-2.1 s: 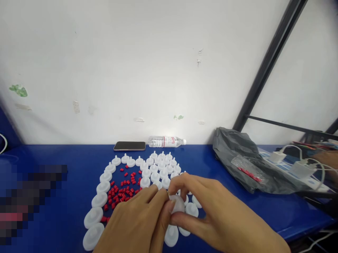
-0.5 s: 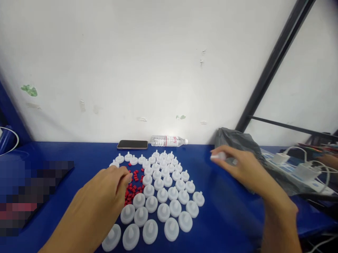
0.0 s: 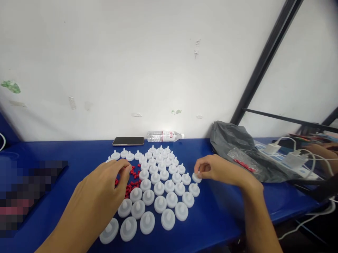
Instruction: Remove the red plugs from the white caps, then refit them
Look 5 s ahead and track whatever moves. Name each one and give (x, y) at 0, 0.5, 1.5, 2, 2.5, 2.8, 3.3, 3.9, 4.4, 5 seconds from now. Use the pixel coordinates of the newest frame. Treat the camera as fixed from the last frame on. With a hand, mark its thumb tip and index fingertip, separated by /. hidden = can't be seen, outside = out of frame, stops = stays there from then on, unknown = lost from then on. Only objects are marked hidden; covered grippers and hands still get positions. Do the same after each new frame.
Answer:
right hand: (197, 176)/(197, 177) (197, 163)/(194, 163) (203, 170)/(196, 166) (202, 173)/(195, 168) (200, 173)/(194, 169) stops

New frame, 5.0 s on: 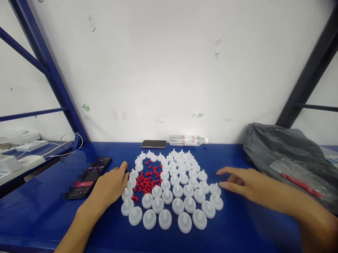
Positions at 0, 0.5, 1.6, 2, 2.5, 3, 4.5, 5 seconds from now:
white plastic cap: (215, 190) (215, 190) (217, 191) (207, 170) (186, 184) (185, 195) (183, 189) (205, 165)
small red plug: hidden hidden hidden hidden (154, 185) (164, 192) hidden (202, 173)
left hand: (126, 173)/(126, 171) (136, 186)/(134, 189) (137, 185)/(138, 190) (143, 177)/(143, 179) (160, 187)/(154, 189) (171, 193)/(168, 193) (171, 205)/(187, 210) (133, 178)/(144, 176)
right hand: (220, 182)/(216, 176) (219, 183)/(216, 177) (218, 183)/(221, 190) (209, 166)/(214, 172) (173, 186)/(175, 176) (164, 216)/(165, 177) (180, 211)/(165, 170) (194, 174)/(189, 157)

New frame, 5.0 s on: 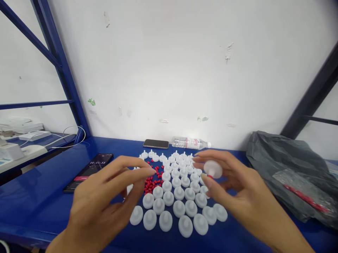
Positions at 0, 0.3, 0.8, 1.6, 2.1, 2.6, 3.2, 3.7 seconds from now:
white plastic cap: (213, 169) (221, 161) (223, 186) (231, 188) (215, 183) (214, 186) (221, 176) (215, 180)
small red plug: (210, 177) (221, 182) (231, 187) (222, 181) hidden hidden (216, 170) (215, 173)
left hand: (141, 176)/(153, 175) (138, 169)/(145, 168) unknown
right hand: (202, 177)/(197, 159) (210, 160)/(210, 156) (230, 174)/(228, 177) (232, 193)/(230, 189) (228, 191)/(220, 180) (216, 182)/(213, 183) (226, 176)/(219, 174) (222, 187)/(219, 180)

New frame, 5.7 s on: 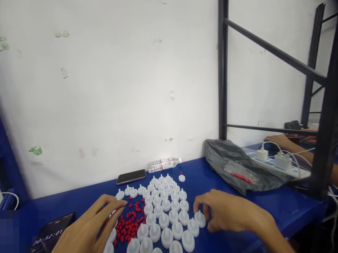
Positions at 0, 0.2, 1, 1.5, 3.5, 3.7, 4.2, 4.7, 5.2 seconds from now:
white plastic cap: (200, 219) (199, 219) (187, 188) (163, 206) (156, 214) (177, 186) (199, 191) (194, 187) (194, 187)
small red plug: hidden hidden hidden (154, 210) hidden (179, 182) (199, 184) (194, 183) (194, 183)
right hand: (213, 226)/(196, 214) (211, 234)/(197, 220) (188, 192)/(188, 188) (164, 218)/(159, 201) (155, 226)/(155, 222) (177, 185)/(177, 184) (198, 188)/(199, 189) (193, 211)/(192, 209) (197, 226)/(198, 224)

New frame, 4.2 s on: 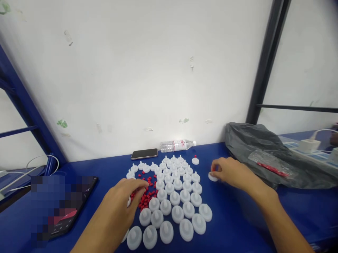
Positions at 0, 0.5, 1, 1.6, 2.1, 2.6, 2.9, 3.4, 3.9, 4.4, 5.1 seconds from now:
white plastic cap: (205, 212) (205, 212) (203, 209) (203, 200) (189, 176) (178, 193) (176, 193) (167, 192) (164, 203) (167, 203) (215, 185)
small red plug: hidden hidden hidden hidden hidden (166, 190) (167, 195) (161, 199) (160, 211) (164, 206) (215, 179)
left hand: (143, 188)/(148, 190) (132, 201)/(137, 206) (132, 201)/(136, 209) (135, 195)/(139, 205) (157, 186)/(157, 192) (166, 189)/(168, 190) (170, 194)/(170, 196) (165, 199)/(157, 167) (170, 220)/(174, 201) (175, 212)/(176, 187) (133, 201)/(139, 204)
right hand: (212, 173)/(213, 173) (206, 195)/(204, 193) (209, 210)/(211, 209) (200, 190)/(206, 196) (184, 174)/(183, 172) (166, 205)/(164, 178) (164, 214)/(161, 177) (167, 204)/(154, 178) (160, 212)/(150, 197) (165, 213)/(158, 209) (221, 184)/(212, 182)

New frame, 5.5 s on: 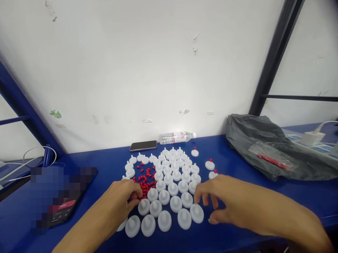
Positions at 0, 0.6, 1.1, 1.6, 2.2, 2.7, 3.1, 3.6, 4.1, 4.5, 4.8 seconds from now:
white plastic cap: (197, 213) (197, 213) (195, 197) (179, 192) (175, 181) (166, 190) (162, 198) (184, 179) (217, 193) hidden hidden
small red plug: hidden hidden hidden (170, 192) (168, 186) (165, 199) (162, 203) (183, 173) hidden hidden hidden
left hand: (133, 199)/(140, 202) (133, 189)/(136, 194) (142, 180)/(146, 182) (166, 194)/(176, 190) (168, 191)/(172, 185) (175, 198)/(174, 175) (179, 203)/(184, 193) (153, 180)/(158, 168) (135, 194)/(144, 196) (137, 195)/(146, 199) (139, 194)/(144, 200)
right hand: (215, 219)/(199, 206) (211, 216)/(200, 208) (197, 200)/(197, 199) (173, 202)/(169, 184) (176, 192)/(166, 176) (169, 195)/(157, 186) (162, 203)/(154, 196) (185, 190)/(176, 172) (223, 199)/(218, 191) (198, 187)/(192, 185) (196, 182)/(196, 188)

